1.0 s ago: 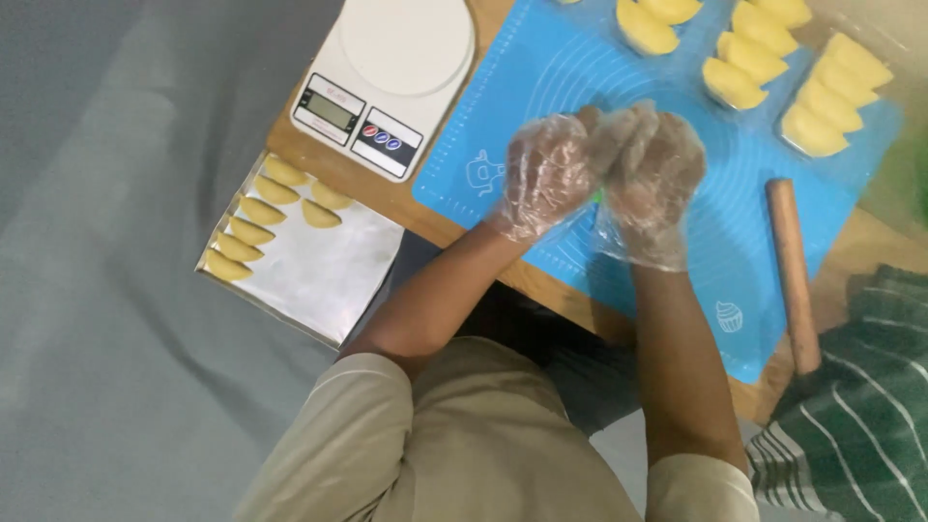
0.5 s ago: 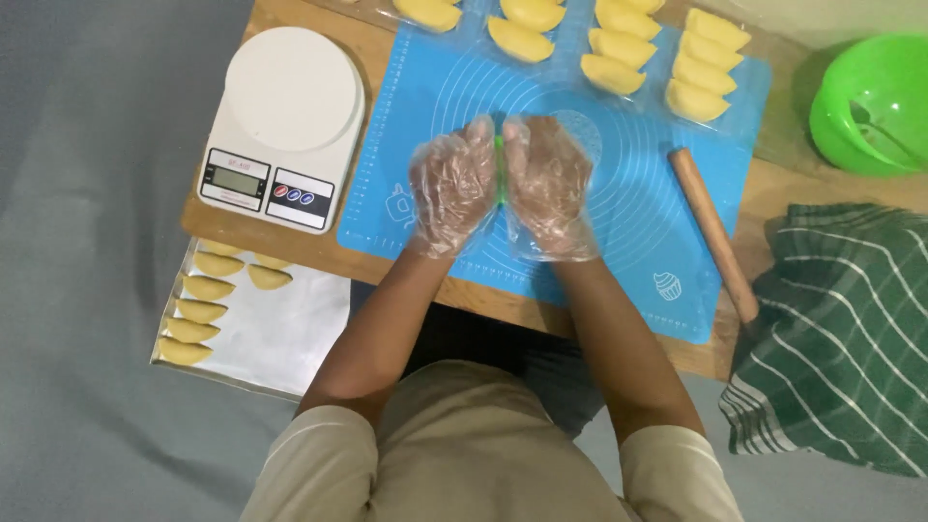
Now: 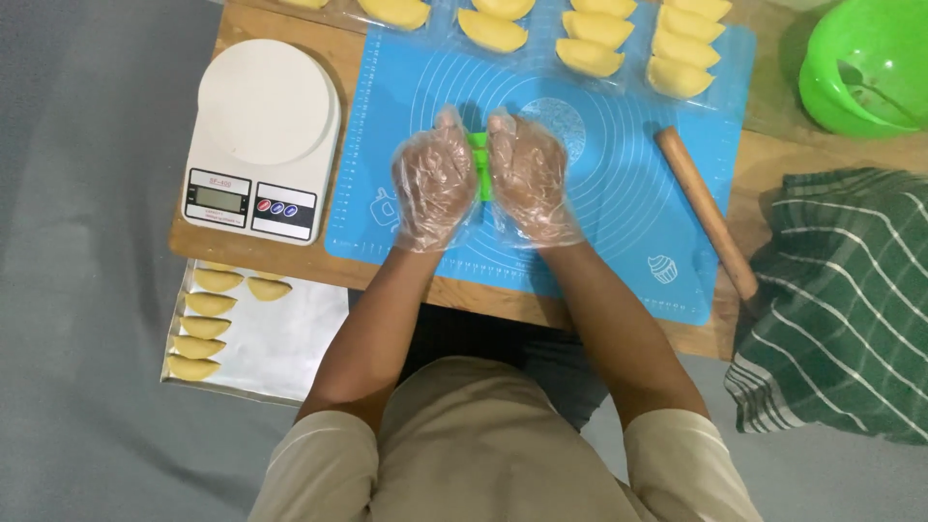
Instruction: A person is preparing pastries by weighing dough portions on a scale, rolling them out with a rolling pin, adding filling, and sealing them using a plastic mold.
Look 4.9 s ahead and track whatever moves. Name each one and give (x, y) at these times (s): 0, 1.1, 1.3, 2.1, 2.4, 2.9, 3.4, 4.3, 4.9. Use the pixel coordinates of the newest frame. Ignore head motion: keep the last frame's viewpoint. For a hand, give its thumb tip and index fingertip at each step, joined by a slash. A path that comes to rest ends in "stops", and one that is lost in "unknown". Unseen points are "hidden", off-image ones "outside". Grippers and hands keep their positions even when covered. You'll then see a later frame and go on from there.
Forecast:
green plastic pastry mold: (481, 162) (502, 138) (472, 155) (427, 114) (404, 99) (435, 152) (422, 156) (454, 129) (497, 117)
yellow half-moon pastry: hidden hidden hidden hidden hidden hidden (436, 149) (243, 306) (251, 318)
strip of excess yellow dough: hidden (490, 100) (471, 121) (494, 164) (486, 178) (479, 200) (481, 203) (520, 181) (563, 159)
left hand: (448, 119)/(444, 112) (495, 129)/(459, 82) (499, 160)/(462, 111) (431, 115)/(412, 90) (405, 100)/(384, 79) (485, 175)/(388, 89) (372, 166)/(341, 122) (201, 351)/(195, 310) (245, 322)/(236, 332)
right hand: (491, 118)/(496, 147) (563, 97)/(521, 124) (512, 115)/(498, 107) (514, 122)/(506, 99) (473, 149)/(473, 140) (464, 176)/(469, 173) (469, 167)/(477, 167) (506, 167)/(520, 165) (564, 129)/(553, 126)

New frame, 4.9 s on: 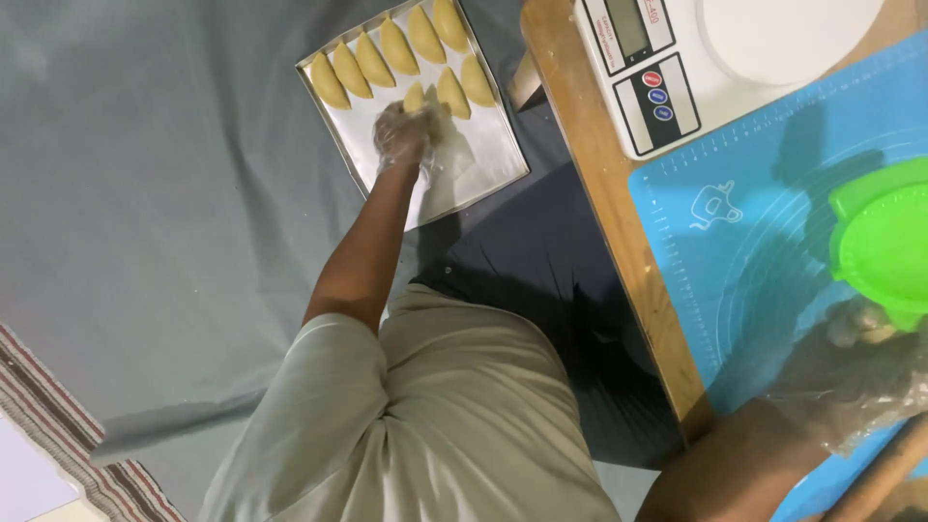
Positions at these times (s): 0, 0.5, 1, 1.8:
green plastic pastry mold: (896, 244) (891, 242) (886, 240) (915, 216)
left hand: (428, 111)/(406, 107) (437, 108)/(422, 107) (409, 87)/(408, 70) (761, 377)/(840, 374)

